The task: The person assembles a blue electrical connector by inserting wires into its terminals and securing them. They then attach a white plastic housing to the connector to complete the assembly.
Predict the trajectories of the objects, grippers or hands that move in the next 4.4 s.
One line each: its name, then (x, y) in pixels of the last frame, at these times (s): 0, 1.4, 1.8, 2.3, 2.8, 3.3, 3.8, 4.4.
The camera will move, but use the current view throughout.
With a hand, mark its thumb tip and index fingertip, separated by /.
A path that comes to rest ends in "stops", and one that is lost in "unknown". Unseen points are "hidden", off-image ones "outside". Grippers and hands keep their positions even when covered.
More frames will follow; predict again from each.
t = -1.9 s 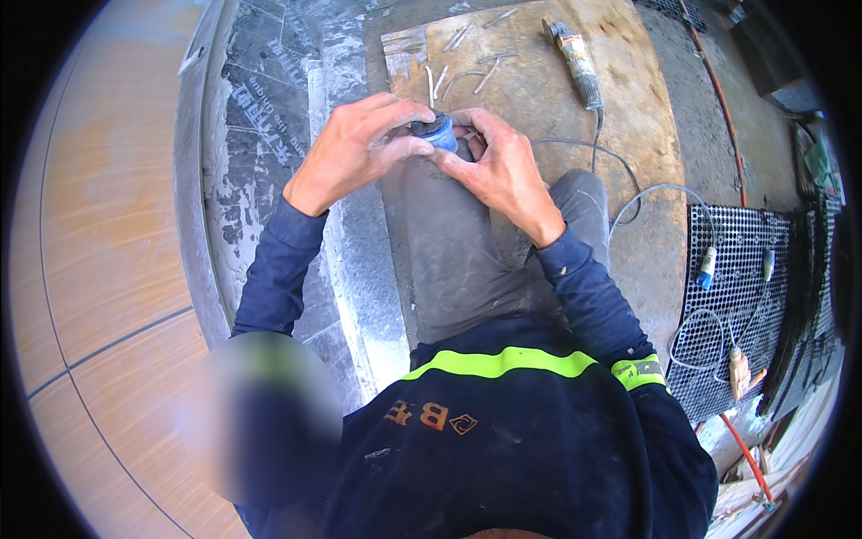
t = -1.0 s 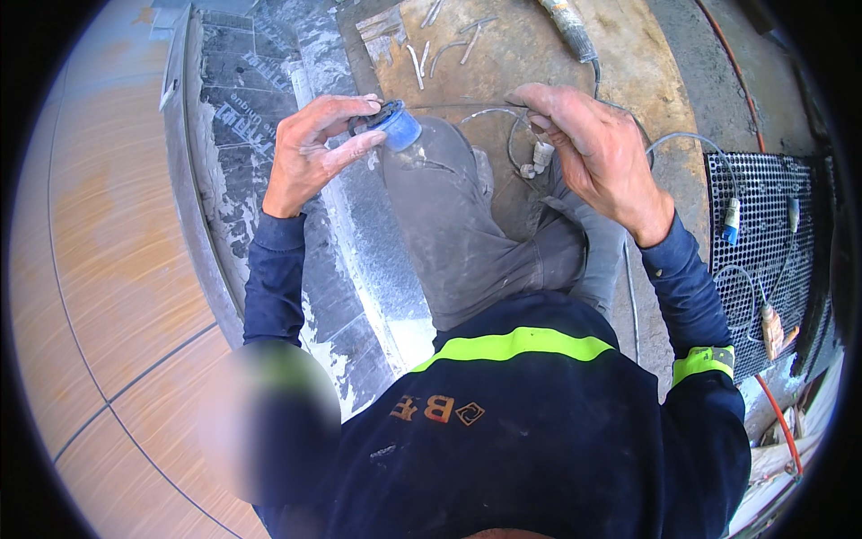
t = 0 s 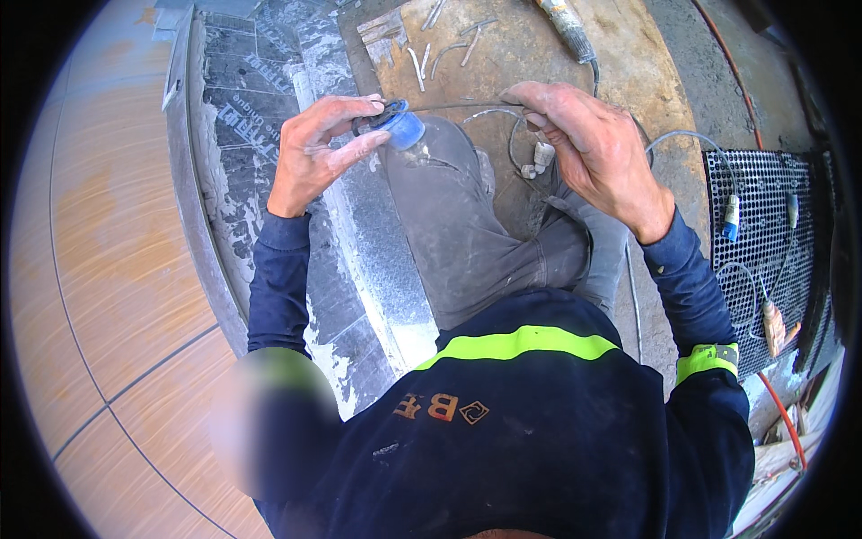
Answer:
thin bent metal rod tool: (490, 105) (501, 92) (574, 123) (524, 54) (549, 80) (537, 93) (535, 75) (535, 70)
right hand: (550, 124)/(514, 96) (523, 85)/(492, 85) (549, 69)/(469, 88) (570, 47)/(481, 60) (568, 39)/(548, 4) (569, 100)/(543, 74) (570, 81)/(546, 71) (556, 87)/(529, 50)

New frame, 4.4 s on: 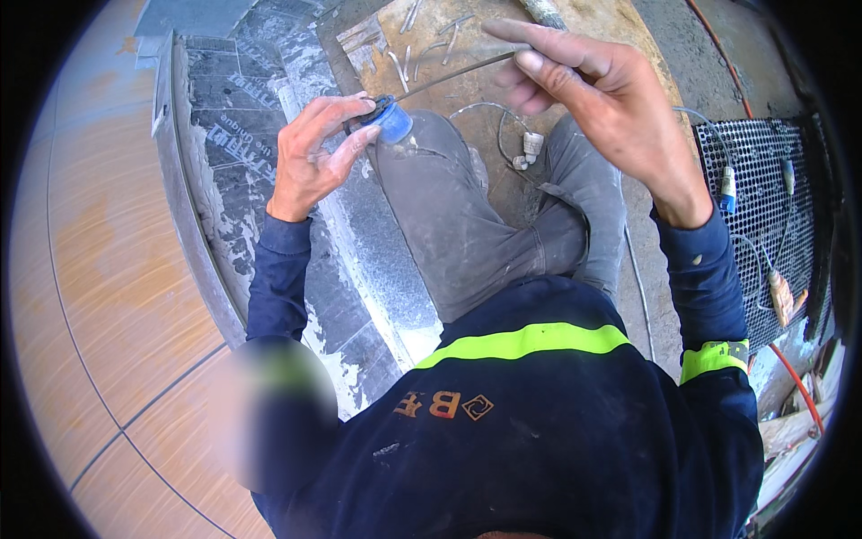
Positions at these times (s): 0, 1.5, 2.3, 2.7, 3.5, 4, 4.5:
thin bent metal rod tool: (505, 57) (529, 64) (512, 81) (500, 77) (501, 57) (504, 62) (502, 67)
right hand: (528, 70)/(498, 38) (537, 58)/(509, 46) (550, 76)/(529, 56) (551, 81)/(530, 51) (548, 58)/(512, 33) (529, 48)/(510, 26) (546, 83)/(521, 68)

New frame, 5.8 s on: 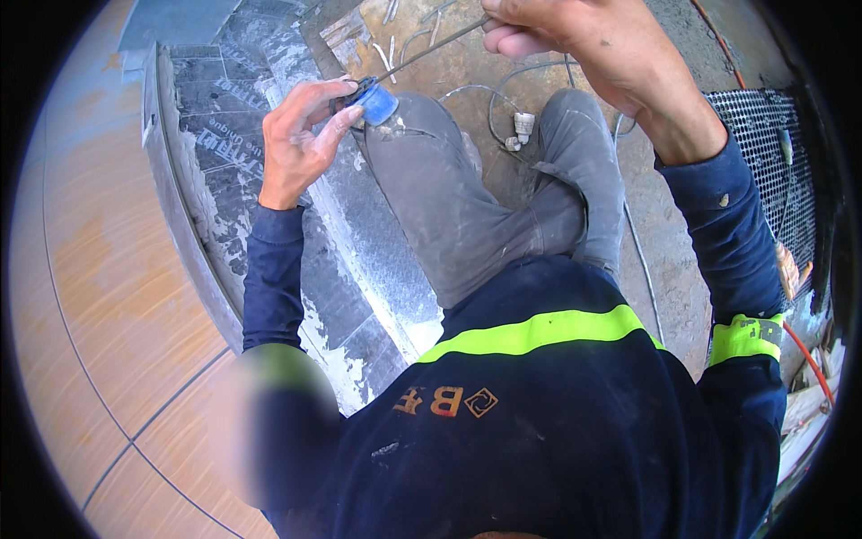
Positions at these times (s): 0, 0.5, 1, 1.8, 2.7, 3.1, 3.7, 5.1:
thin bent metal rod tool: (475, 24) (465, 46) (462, 55) (453, 74) (454, 75) (437, 59) (485, 58) (480, 56)
right hand: outside (521, 57)/(502, 31) (490, 60)/(481, 49) (488, 93)/(472, 73) (489, 90)/(486, 77) (475, 52)/(493, 68) (492, 18)/(522, 64) (510, 66)/(506, 60)

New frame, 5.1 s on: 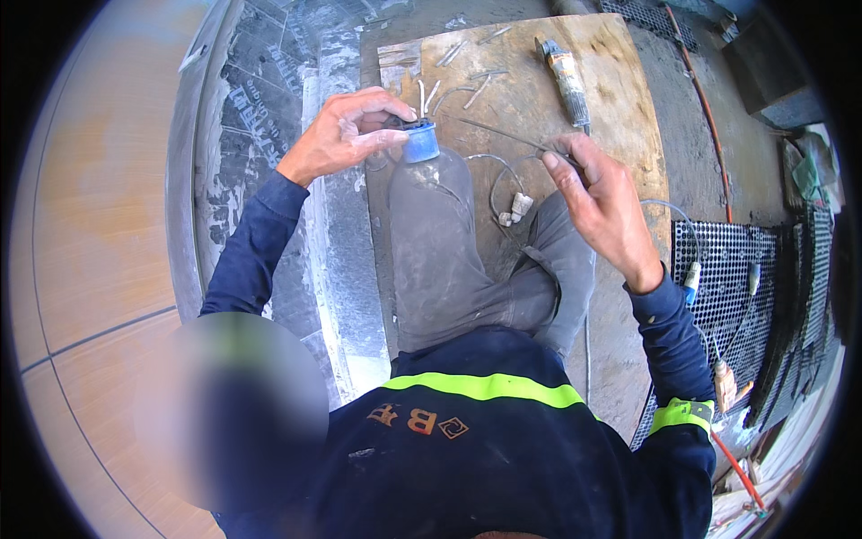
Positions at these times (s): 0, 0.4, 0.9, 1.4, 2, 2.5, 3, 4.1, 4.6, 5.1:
thin bent metal rod tool: (533, 144) (498, 141) (499, 138) (502, 129) (496, 138) (519, 147) (472, 160) (526, 169) (496, 155) (485, 152)
left hand: (403, 136)/(410, 117) (402, 133)/(410, 115) (399, 133)/(408, 116) (399, 135)/(409, 117) (404, 142)/(412, 122) (410, 147)/(419, 125) (414, 156)/(426, 128) (426, 151)/(425, 125) (408, 135)/(412, 113) (405, 138)/(410, 115)
right hand: (553, 163)/(551, 156) (543, 171)/(515, 139) (538, 163)/(514, 136) (530, 149)/(521, 129) (515, 146)/(510, 141) (543, 146)/(520, 157) (445, 163)/(458, 122) (538, 187)/(539, 171) (517, 182)/(518, 163) (517, 181)/(505, 156)

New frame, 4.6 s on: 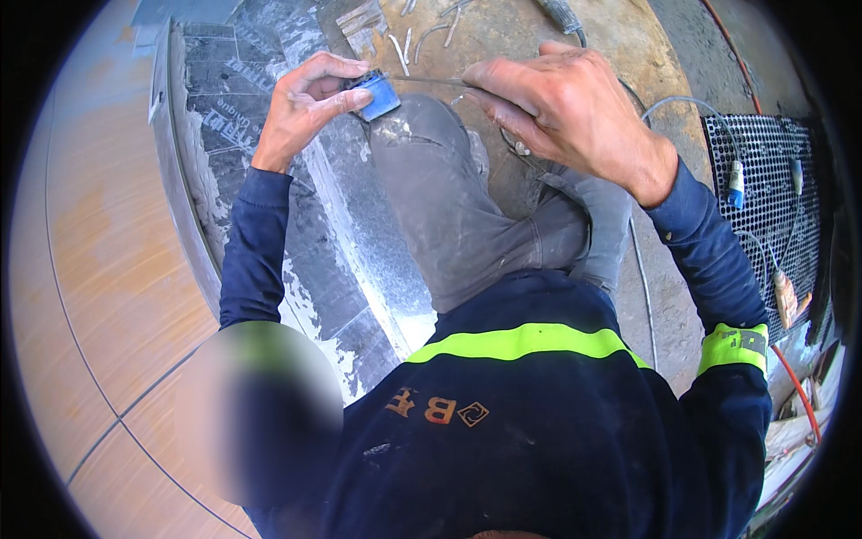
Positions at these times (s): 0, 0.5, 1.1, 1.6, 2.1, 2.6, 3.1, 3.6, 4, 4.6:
thin bent metal rod tool: (455, 84) (443, 85) (443, 86) (437, 80) (445, 64) (469, 91) (454, 84) (450, 83) stops
right hand: (492, 107)/(483, 84) (494, 105)/(467, 82) (490, 110)/(477, 90) (497, 99)/(457, 73) (462, 57)/(456, 55) (494, 99)/(478, 98) (497, 106)/(475, 78) (504, 100)/(478, 78) (491, 107)/(463, 79) (495, 102)/(465, 77)

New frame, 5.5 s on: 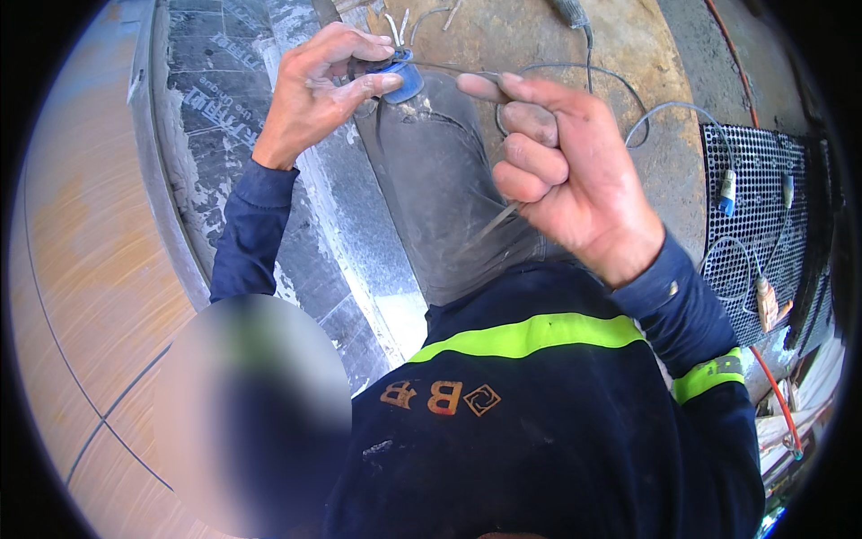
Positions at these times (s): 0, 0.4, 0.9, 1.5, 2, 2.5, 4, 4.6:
thin bent metal rod tool: (485, 77) (491, 91) (474, 68) (463, 70) (466, 51) (491, 97) (443, 56) (454, 46)
left hand: (390, 80)/(390, 55) (383, 69)/(387, 45) (380, 75)/(385, 52) (378, 77)/(381, 54) (385, 83)/(384, 59) (373, 72)/(377, 51) (383, 71)/(385, 50) (385, 73)/(385, 50)
right hand: (514, 84)/(461, 86) (512, 114)/(487, 117) (509, 89)/(501, 69) (493, 90)/(485, 76) (495, 45)/(474, 68) (514, 107)/(490, 114) (474, 62)/(513, 86) (477, 49)/(481, 62)

